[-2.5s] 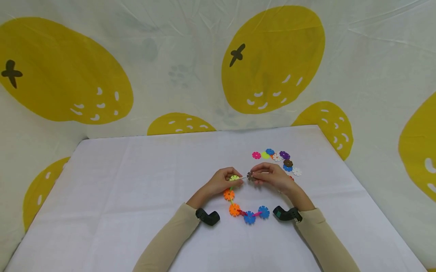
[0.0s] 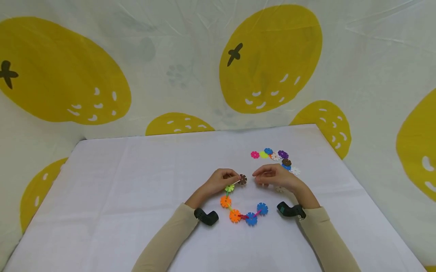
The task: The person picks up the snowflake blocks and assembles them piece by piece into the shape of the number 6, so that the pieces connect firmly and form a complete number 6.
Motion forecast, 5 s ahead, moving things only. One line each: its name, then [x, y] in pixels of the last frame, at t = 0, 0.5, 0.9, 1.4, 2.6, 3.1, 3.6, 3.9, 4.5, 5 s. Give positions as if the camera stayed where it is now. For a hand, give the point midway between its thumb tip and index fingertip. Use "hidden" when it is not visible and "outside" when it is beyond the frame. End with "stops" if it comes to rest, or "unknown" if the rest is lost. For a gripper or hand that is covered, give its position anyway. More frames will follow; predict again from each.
white snowflake block: [279, 187] [279, 187] [279, 186] [277, 184] [251, 179] [249, 180] [247, 182] stops
right hand: [260, 178] [280, 184] [282, 187] [282, 183] [258, 181] [257, 182] [255, 184] [253, 181] [256, 185] [277, 181]

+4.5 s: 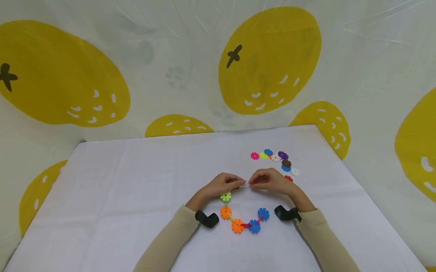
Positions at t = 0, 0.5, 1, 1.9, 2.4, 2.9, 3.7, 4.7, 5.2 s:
multicolored snowflake block chain: [237, 226] [237, 226] [237, 225] [246, 223] [248, 223] [244, 225] [241, 224] [239, 230] [241, 223]
white snowflake block: [246, 184] [244, 184] [246, 189] [245, 182] [247, 181] [246, 182] [244, 180] [236, 184] [233, 179]
purple snowflake block: [284, 184] [284, 184] [283, 184] [269, 180] [257, 177] [252, 178] [250, 178] [242, 182] [238, 176]
left hand: [249, 184] [247, 184] [247, 184] [244, 181] [244, 180] [244, 181] [243, 180] [244, 181] [240, 176]
right hand: [256, 186] [277, 182] [287, 185] [275, 178] [262, 176] [258, 176] [257, 177] [256, 179] [276, 175]

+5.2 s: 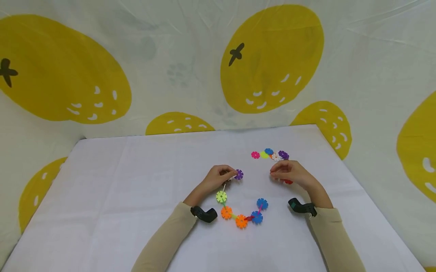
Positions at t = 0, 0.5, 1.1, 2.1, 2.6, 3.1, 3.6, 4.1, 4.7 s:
multicolored snowflake block chain: [241, 221] [242, 223] [242, 223] [243, 224] [243, 224] [244, 224] [246, 223] [249, 224] [250, 220]
red snowflake block: [288, 181] [288, 179] [288, 177] [281, 174] [262, 177] [252, 177] [248, 177] stops
right hand: [277, 174] [292, 176] [293, 179] [285, 175] [268, 178] [258, 179] [254, 180] [253, 180] [265, 186]

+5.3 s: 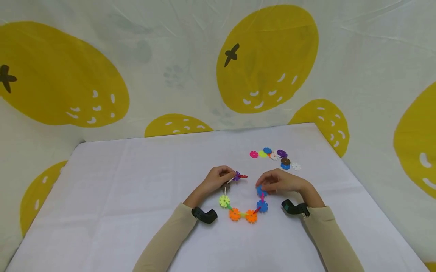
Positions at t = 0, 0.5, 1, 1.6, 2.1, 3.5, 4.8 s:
multicolored snowflake block chain: [251, 216] [255, 210] [256, 210] [256, 210] [254, 211] [250, 196] [245, 201]
brown snowflake block: [228, 186] [228, 187] [229, 189] [229, 189] [227, 190] [233, 168] [234, 170]
white snowflake block: [231, 180] [232, 181] [232, 182] [232, 183] [231, 184] [239, 167] [241, 170]
purple snowflake block: [236, 176] [236, 177] [238, 179] [238, 180] [237, 180] [245, 166] [247, 171]
red snowflake block: [243, 176] [243, 177] [244, 178] [245, 180] [243, 181] [251, 169] [252, 175]
right hand: [264, 189] [260, 180] [257, 180] [255, 179] [252, 180] [260, 170] [287, 160]

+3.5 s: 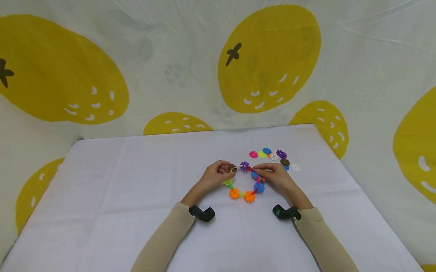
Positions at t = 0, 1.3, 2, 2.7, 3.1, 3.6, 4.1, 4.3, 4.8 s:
multicolored snowflake block chain: [249, 196] [244, 201] [234, 207] [235, 207] [234, 208] [233, 211] [233, 211] [232, 212] [230, 214]
brown snowflake block: [233, 168] [234, 170] [235, 174] [233, 174] [234, 174] [236, 177] [236, 177] [237, 178] [238, 181]
white snowflake block: [238, 167] [240, 170] [242, 175] [241, 176] [241, 176] [242, 179] [243, 180] [243, 181] [244, 183]
purple snowflake block: [245, 166] [246, 171] [248, 178] [247, 179] [247, 179] [249, 182] [249, 183] [249, 184] [250, 188]
red snowflake block: [251, 169] [252, 175] [252, 183] [251, 185] [251, 185] [252, 188] [252, 189] [252, 191] [253, 195]
brown snowflake block: [285, 162] [285, 162] [286, 162] [284, 163] [281, 164] [266, 167] [251, 172] [247, 175] [244, 177]
left hand: [237, 170] [237, 172] [238, 175] [239, 175] [240, 176] [241, 179] stops
right hand: [260, 170] [287, 161] [290, 162] [291, 162] [288, 161] [273, 165] [259, 172] [255, 175] [251, 178]

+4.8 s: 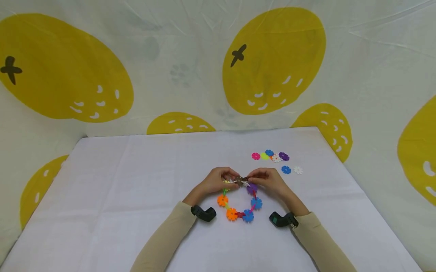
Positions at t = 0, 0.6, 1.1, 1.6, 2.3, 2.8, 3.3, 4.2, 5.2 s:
blue snowflake block: [286, 170] [286, 170] [286, 170] [286, 170] [286, 170] [286, 170] [287, 169] [276, 171] [252, 176]
right hand: [254, 179] [253, 180] [252, 180] [253, 180] [270, 172] [287, 170] [290, 169] [283, 168] [260, 172]

